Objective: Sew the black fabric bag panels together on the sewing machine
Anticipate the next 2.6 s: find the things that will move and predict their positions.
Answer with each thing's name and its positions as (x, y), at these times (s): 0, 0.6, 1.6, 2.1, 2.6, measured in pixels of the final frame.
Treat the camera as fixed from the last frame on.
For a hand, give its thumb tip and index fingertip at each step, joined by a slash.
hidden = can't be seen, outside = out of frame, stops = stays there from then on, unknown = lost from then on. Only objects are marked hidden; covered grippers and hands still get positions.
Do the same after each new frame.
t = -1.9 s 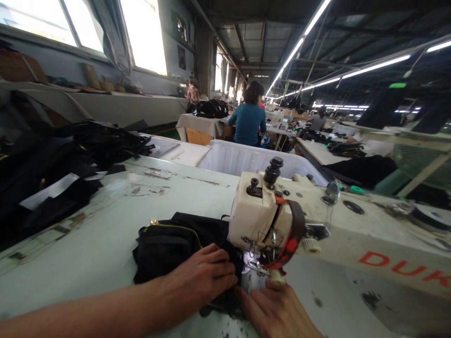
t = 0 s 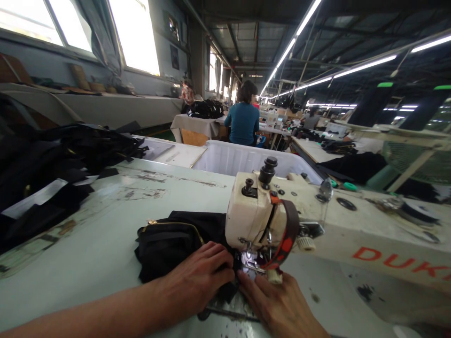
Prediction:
black fabric bag panel with gold zipper: (183, 248) (184, 239) (176, 260) (117, 264) (72, 337)
left hand: (230, 278)/(238, 279) (234, 268)/(238, 270) (143, 317)/(182, 288) (34, 319)/(78, 301) (37, 315)/(69, 281)

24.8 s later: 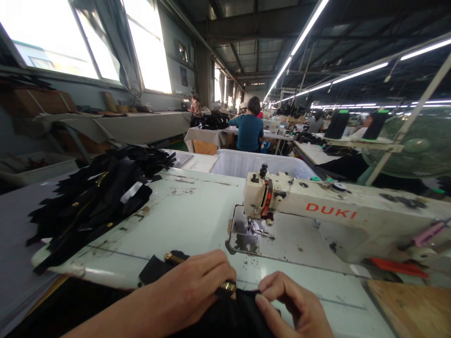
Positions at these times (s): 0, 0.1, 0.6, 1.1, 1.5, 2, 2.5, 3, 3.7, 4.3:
black fabric bag panel with gold zipper: (222, 312) (223, 309) (220, 287) (207, 261) (210, 256) (207, 247) (206, 247) (205, 249) (204, 249) (204, 243)
left hand: (225, 286)/(233, 294) (226, 285)/(234, 290) (236, 263)/(241, 264) (244, 236)/(244, 235) (243, 232)/(246, 218) (240, 245)/(249, 243) (245, 246)/(250, 248) (243, 247)/(248, 247) (245, 249)/(252, 245) (244, 249)/(253, 242)
right hand: (261, 295)/(268, 311) (262, 293)/(268, 308) (259, 267)/(259, 261) (255, 239)/(253, 244) (255, 236)/(253, 237) (255, 235)/(253, 237) (259, 233)/(256, 235) (255, 242)/(256, 244) (257, 248)/(254, 248) (253, 256)/(246, 247)

